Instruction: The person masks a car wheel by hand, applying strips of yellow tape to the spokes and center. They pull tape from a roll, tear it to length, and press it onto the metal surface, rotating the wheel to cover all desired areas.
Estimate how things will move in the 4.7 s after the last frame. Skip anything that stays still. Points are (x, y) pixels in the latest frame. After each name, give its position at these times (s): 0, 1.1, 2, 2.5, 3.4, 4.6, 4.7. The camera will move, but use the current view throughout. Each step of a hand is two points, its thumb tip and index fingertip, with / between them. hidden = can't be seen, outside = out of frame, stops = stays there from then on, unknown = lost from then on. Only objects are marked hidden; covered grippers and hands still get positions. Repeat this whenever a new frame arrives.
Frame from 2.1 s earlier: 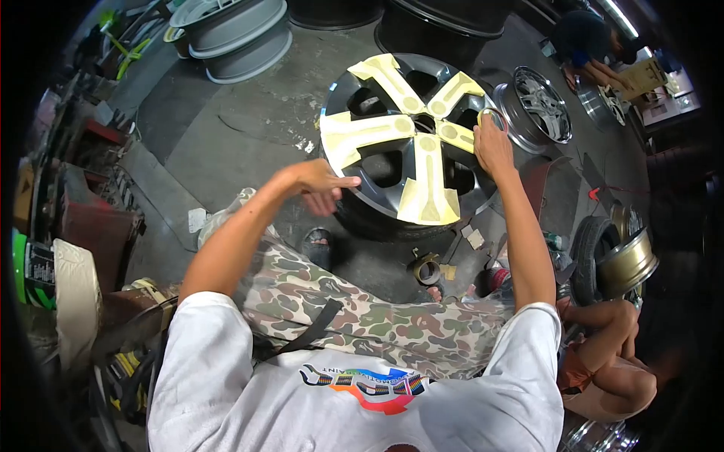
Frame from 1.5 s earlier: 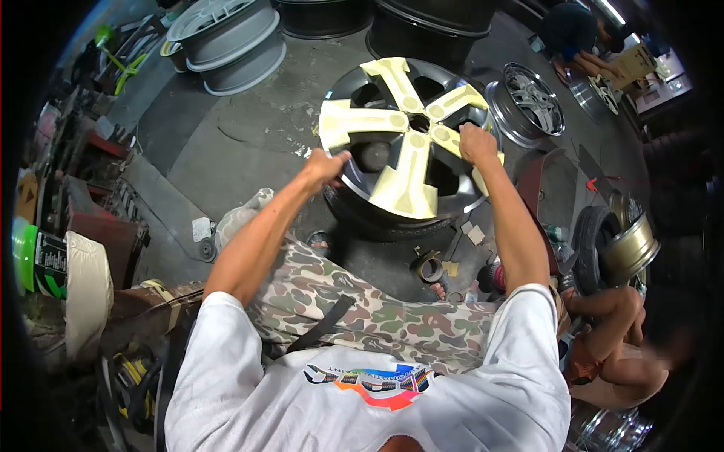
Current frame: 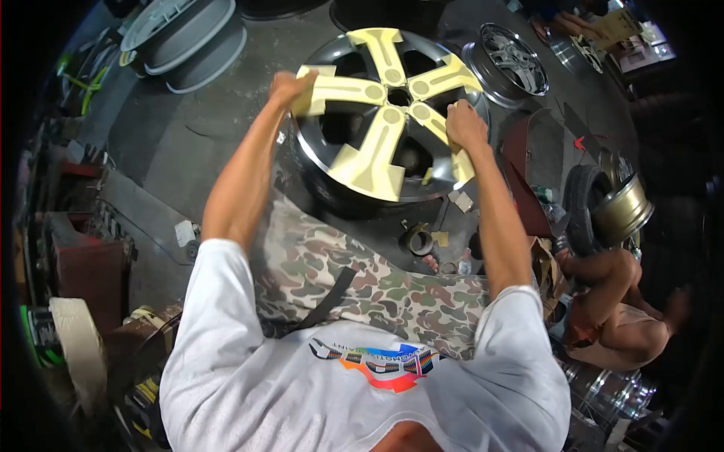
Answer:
thin, nearly used narrow yellow tape roll: hidden hidden (505, 159) (465, 161) (423, 179) (425, 209) (426, 204)
left hand: (316, 74)/(298, 87) (308, 56)/(291, 73) unknown
right hand: (450, 107)/(458, 110) (446, 122)/(448, 129) (499, 163)/(504, 171) (461, 188)/(467, 182) (431, 212)/(430, 199) (420, 221)/(424, 223) (425, 214)/(422, 220)

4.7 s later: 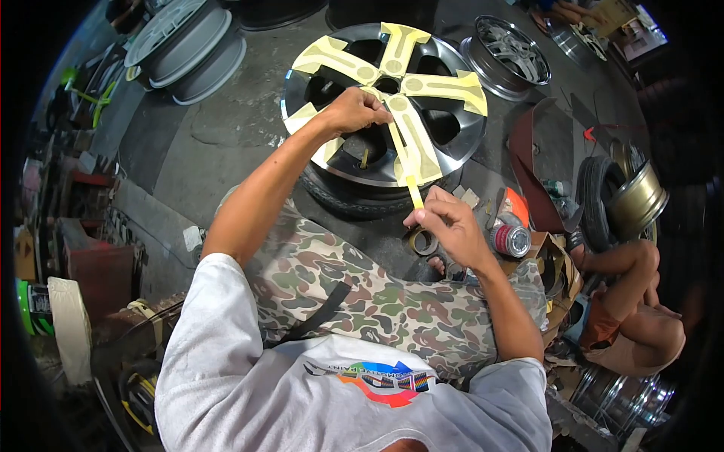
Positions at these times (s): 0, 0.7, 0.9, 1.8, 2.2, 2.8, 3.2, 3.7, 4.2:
thin, nearly used narrow yellow tape roll: (417, 206) hidden hidden hidden hidden hidden hidden (460, 181) (476, 153)
left hand: (393, 120)/(383, 122) (386, 101)/(373, 100) (385, 101)/(372, 100) (397, 114)/(369, 116) (403, 136)/(372, 134) (389, 155)/(368, 151) (407, 148)/(375, 152) (412, 152)/(382, 152) (410, 141)/(382, 140)
right hand: (415, 217)/(414, 223) (428, 186)/(433, 202) (425, 189)/(430, 202) (434, 193)/(438, 206) (428, 201)/(437, 214) (428, 201)/(436, 214) (427, 204)/(436, 215) (437, 183)/(443, 190) (462, 182)/(462, 184)

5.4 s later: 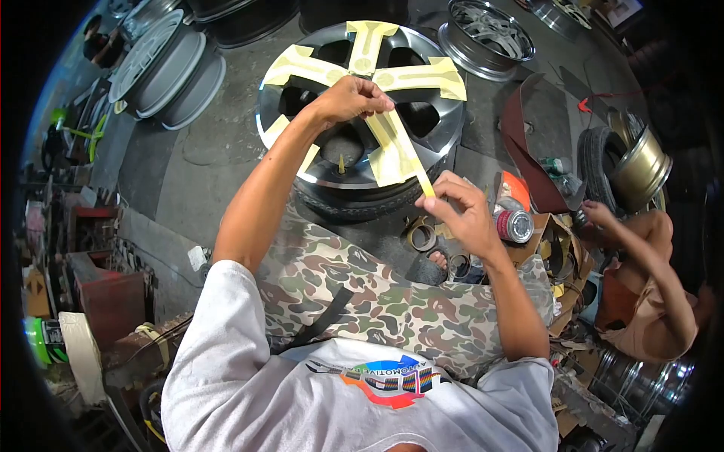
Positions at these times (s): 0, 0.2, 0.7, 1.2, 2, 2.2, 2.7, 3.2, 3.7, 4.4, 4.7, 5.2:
thin, nearly used narrow yellow tape roll: (430, 195) (450, 178) (439, 171) (434, 176) (436, 190) (435, 193) (367, 256) (482, 129) (454, 179) (419, 236) (383, 242) (382, 247)
wide yellow masking tape roll: (422, 237) (422, 237) (422, 237) (422, 237) (422, 237) (422, 237) (422, 237) (422, 237) (422, 237) (422, 237) (422, 237) (425, 223)
left hand: (393, 108)/(387, 109) (384, 82)/(377, 85) (377, 88)/(368, 88) (376, 90)/(362, 90) (405, 131)/(376, 132) (413, 145)/(379, 144) (416, 144)/(386, 148) (307, 81)/(291, 100) (277, 105)/(276, 125) (259, 75)/(250, 87) (265, 59)/(262, 64) (279, 51)/(278, 55)
right hand: (425, 206)/(428, 204) (445, 180)/(449, 196) (440, 173)/(444, 183) (435, 177)/(439, 188) (434, 189)/(441, 204) (433, 191)/(440, 206) (364, 255)/(371, 269) (467, 115)/(472, 131) (460, 108)/(465, 126) (415, 216)/(415, 222) (380, 241)/(387, 238) (424, 232)/(430, 228)

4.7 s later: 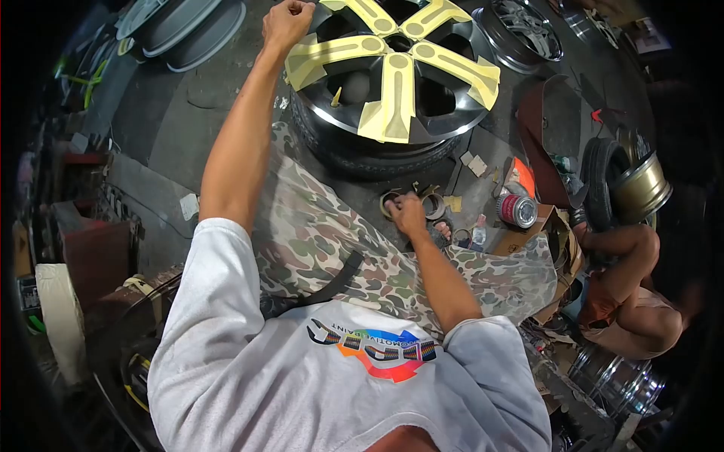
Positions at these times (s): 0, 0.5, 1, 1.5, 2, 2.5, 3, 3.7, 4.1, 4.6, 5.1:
wide yellow masking tape roll: (432, 206) (436, 193) (430, 193) (412, 190) (427, 197) (430, 183) (427, 182) (420, 188) (419, 190) (415, 191) (418, 173)
left hand: (306, 3)/(300, 8) outside (441, 163)/(435, 151) (418, 155)/(403, 158) (420, 128)/(411, 119) (421, 119)/(415, 110) (419, 138)/(417, 68) (426, 119)/(413, 54) unknown
right hand: (388, 205)/(395, 202) (432, 202)/(438, 199) (434, 216)/(442, 211) (418, 217)/(422, 209) (419, 197)/(417, 193) (425, 172)/(421, 175) (420, 169)/(416, 178) (413, 171)/(414, 187) (410, 177)/(411, 191) (404, 177)/(404, 189) (404, 172)/(414, 176)

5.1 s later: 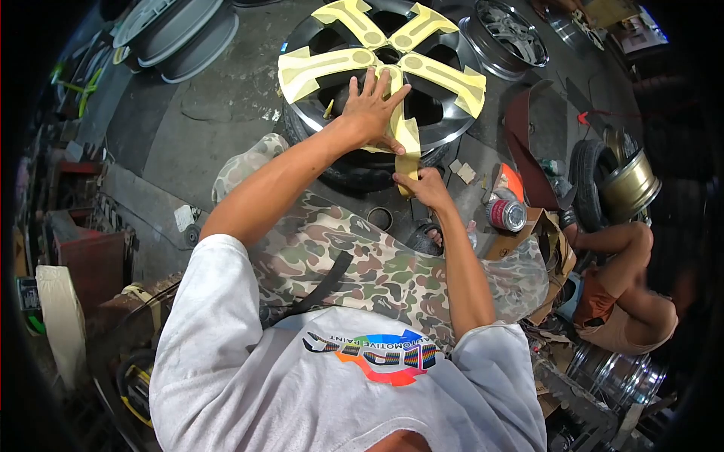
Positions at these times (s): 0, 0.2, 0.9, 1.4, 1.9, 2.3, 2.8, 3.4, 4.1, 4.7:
wide yellow masking tape roll: (407, 181) (441, 184) (436, 197) (434, 205) stops
narrow yellow tape roll with red-printed core: hidden hidden hidden hidden hidden hidden hidden (522, 277) (530, 287) (554, 274)
right hand: (394, 180)/(403, 184) (432, 192)/(441, 189) (418, 199)/(430, 198) (521, 194)/(514, 198) (524, 277)/(534, 278) (516, 272)/(525, 274) (562, 304)/(562, 312) (515, 275)/(523, 276) (531, 291)/(527, 295) (554, 286)/(552, 281)

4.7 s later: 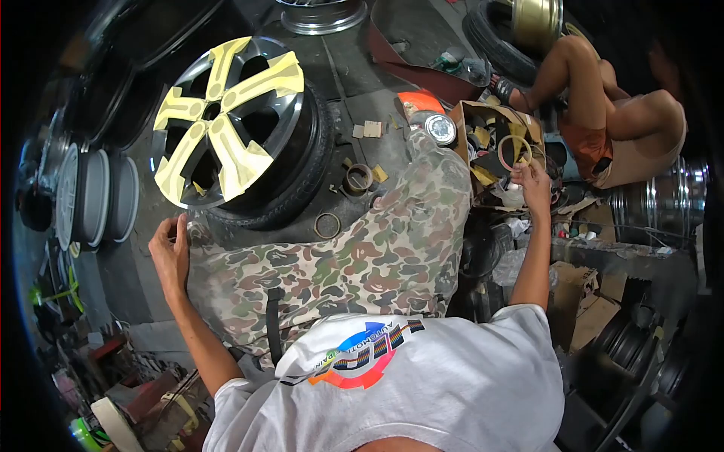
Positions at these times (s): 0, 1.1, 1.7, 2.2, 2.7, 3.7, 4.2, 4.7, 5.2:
narrow yellow tape roll with red-printed core: (514, 153) (248, 155) (227, 149) (230, 153) (234, 164) (228, 160) (229, 163) (234, 167) (234, 171)
left hand: (182, 216)/(180, 223) (245, 180)/(228, 145) (250, 172)/(234, 167) (255, 177)/(243, 170) (260, 189)/(247, 180) (254, 176)/(240, 172) (255, 177)/(243, 173) (260, 181)/(248, 177) (261, 189)/(249, 183)
right hand: (521, 164)/(519, 161) (283, 138)/(252, 126) (261, 154)/(257, 123) (257, 161)/(255, 148) (264, 170)/(259, 163) (254, 158)/(247, 150) (255, 164)/(243, 154) (262, 169)/(253, 163) (265, 169)/(251, 162)

